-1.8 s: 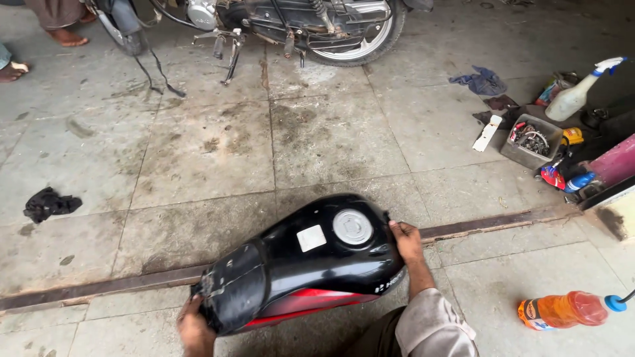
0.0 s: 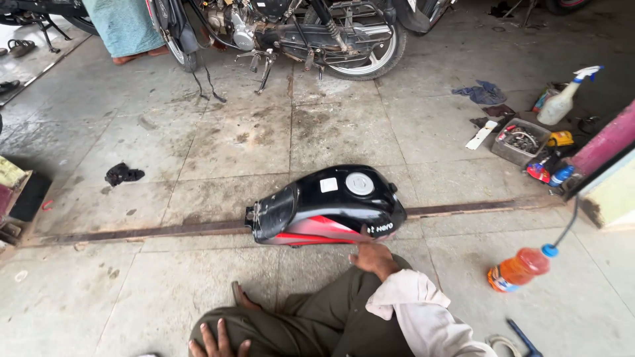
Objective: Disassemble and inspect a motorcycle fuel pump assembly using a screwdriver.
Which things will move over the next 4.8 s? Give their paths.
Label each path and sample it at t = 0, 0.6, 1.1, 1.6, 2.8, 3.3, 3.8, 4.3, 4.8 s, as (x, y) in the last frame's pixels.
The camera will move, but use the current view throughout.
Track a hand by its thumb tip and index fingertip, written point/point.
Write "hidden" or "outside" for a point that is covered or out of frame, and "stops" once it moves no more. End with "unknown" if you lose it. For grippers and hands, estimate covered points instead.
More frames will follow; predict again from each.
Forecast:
left hand: (250, 338)/(222, 320) outside outside outside outside/(310, 338) outside outside outside outside
right hand: (349, 254)/(358, 235) outside outside outside outside outside outside outside (487, 354)/(476, 337)

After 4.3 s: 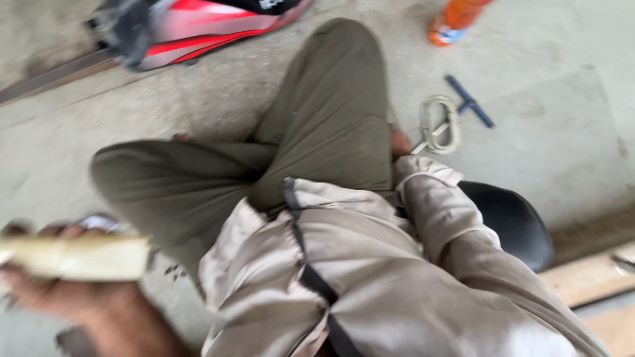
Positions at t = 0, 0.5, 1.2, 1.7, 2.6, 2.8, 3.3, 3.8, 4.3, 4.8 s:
cream plastic fuel pump assembly with hose: (65, 256) (121, 240) (107, 267) (133, 259) (210, 209) (208, 212) (189, 222) (241, 211) (242, 207) (236, 197)
small green-handled screwdriver: hidden (414, 79) (259, 256) (274, 257) (278, 227) (278, 228) (285, 240) (302, 236) (291, 235) (288, 231)
left hand: (9, 277)/(29, 246) (114, 241)/(154, 168) (111, 291)/(163, 189) (100, 294)/(205, 186) (170, 205)/(261, 185) (166, 206)/(259, 184) (152, 247)/(238, 183) (202, 229)/(274, 185) (202, 210)/(276, 192) (213, 233)/(258, 190)
right hand: (385, 142)/(383, 135) (418, 92)/(408, 77) (290, 269)/(254, 250) (299, 266)/(270, 253) (283, 229)/(255, 215) (285, 234)/(258, 216) (294, 258)/(268, 229) (312, 253)/(287, 245) (300, 226)/(275, 219) (298, 236)/(275, 216)

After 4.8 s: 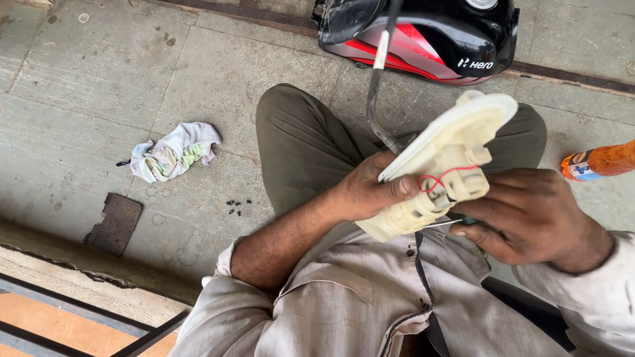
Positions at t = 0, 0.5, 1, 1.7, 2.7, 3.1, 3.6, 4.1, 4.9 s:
cream plastic fuel pump assembly with hose: (437, 171) (456, 188) (452, 183) (446, 199) (454, 181) (382, 149) (385, 172) (393, 179) (398, 177)
small green-handled screwdriver: (456, 221) (457, 234) (448, 230) (435, 245) (439, 228) (495, 178) (440, 221) (434, 227) (431, 221)
left hand: (408, 183)/(429, 179) (422, 228)/(418, 200) (427, 226)/(402, 167) (429, 227)/(393, 204) (435, 219)/(404, 172) (383, 176)/(392, 135) (388, 194)/(380, 125) (402, 203)/(398, 143) (412, 198)/(405, 143)
right hand: (458, 229)/(459, 203) (461, 238)/(466, 213) (465, 240)/(460, 215) (448, 264)/(439, 228) (449, 238)/(447, 215) (485, 203)/(499, 158) (439, 240)/(430, 215) (436, 248)/(429, 220) (436, 246)/(423, 209)

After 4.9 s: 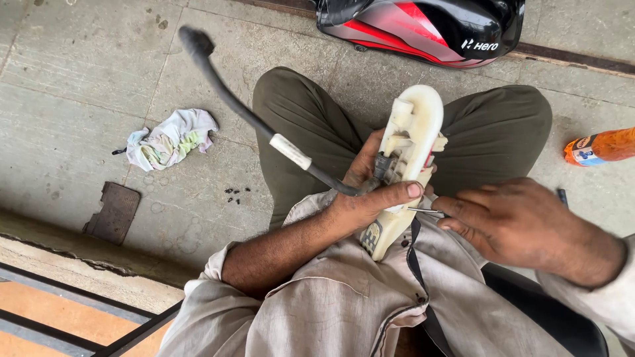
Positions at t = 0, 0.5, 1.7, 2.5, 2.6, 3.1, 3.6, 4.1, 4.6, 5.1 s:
small green-handled screwdriver: (437, 213) (438, 222) (447, 229) (439, 228) (437, 227) (427, 225) (432, 234) (428, 229) (437, 217) (431, 217)
left hand: (418, 190)/(411, 133) (417, 186)/(410, 134) (420, 204)/(412, 143) (417, 194)/(410, 134) (415, 194)/(408, 135) (412, 201)/(406, 135) (409, 208)/(401, 133) (410, 213)/(407, 139) (413, 191)/(412, 128) (395, 182)/(388, 114)
right hand: (442, 238)/(429, 201) (436, 239)/(435, 211) (442, 242)/(434, 223) (433, 244)/(430, 220) (431, 243)/(432, 216) (431, 241)/(431, 213) (427, 249)/(427, 225) (432, 246)/(429, 217) (441, 238)/(432, 202) (429, 233)/(432, 207)

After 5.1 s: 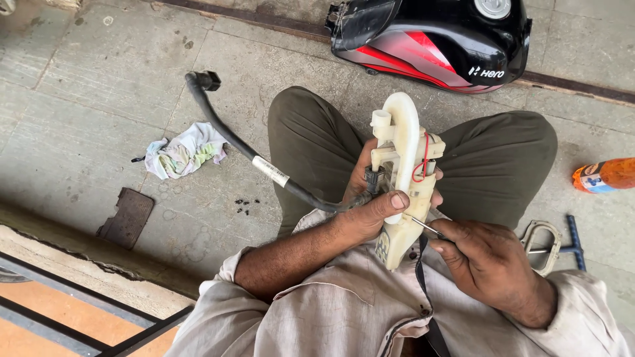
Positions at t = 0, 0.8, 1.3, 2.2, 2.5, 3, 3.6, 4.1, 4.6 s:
cream plastic fuel pump assembly with hose: (405, 178) (394, 166) (364, 128) (341, 95) (352, 96) (358, 103) (368, 99) (342, 88) (358, 92)
small green-handled screwdriver: (437, 233) (422, 204) (402, 144) (404, 132) (392, 131) (391, 139) (387, 140) (406, 92) (394, 103)
left hand: (401, 197)/(397, 133) (397, 177)/(398, 125) (372, 127)/(359, 99) (326, 106)/(346, 76) (357, 126)/(362, 78) (364, 128)/(372, 89) (379, 117)/(354, 65) (342, 70)/(319, 61) (337, 70)/(308, 68)
right hand: (434, 249)/(438, 223) (433, 224)/(419, 196) (404, 150)/(400, 145) (412, 145)/(396, 125) (411, 149)/(403, 128) (407, 159)/(401, 132) (411, 158)/(397, 138) (403, 105)/(399, 98) (389, 123)/(372, 106)

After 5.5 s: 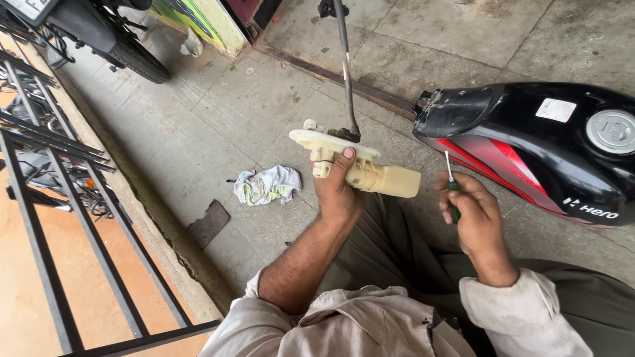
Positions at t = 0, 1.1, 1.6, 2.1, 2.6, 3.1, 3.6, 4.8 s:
cream plastic fuel pump assembly with hose: (355, 167) (372, 189) (377, 190) (376, 197) (377, 201) (358, 166) (375, 163) (386, 168)
small green-handled screwdriver: (452, 186) (419, 213) (413, 215) (414, 205) (412, 224) (429, 223) (422, 222) (411, 217)
left hand: (348, 152)/(338, 139) (393, 197)/(355, 168) (398, 200)/(358, 171) (403, 211)/(360, 181) (401, 215)/(357, 186) (356, 161)/(337, 141) (377, 150)/(368, 128) (406, 170)/(386, 149)
right hand: (453, 192)/(441, 177) (414, 226)/(421, 194) (421, 226)/(409, 193) (414, 229)/(413, 191) (418, 232)/(406, 192) (431, 238)/(420, 204) (418, 234)/(418, 216) (408, 249)/(405, 213)

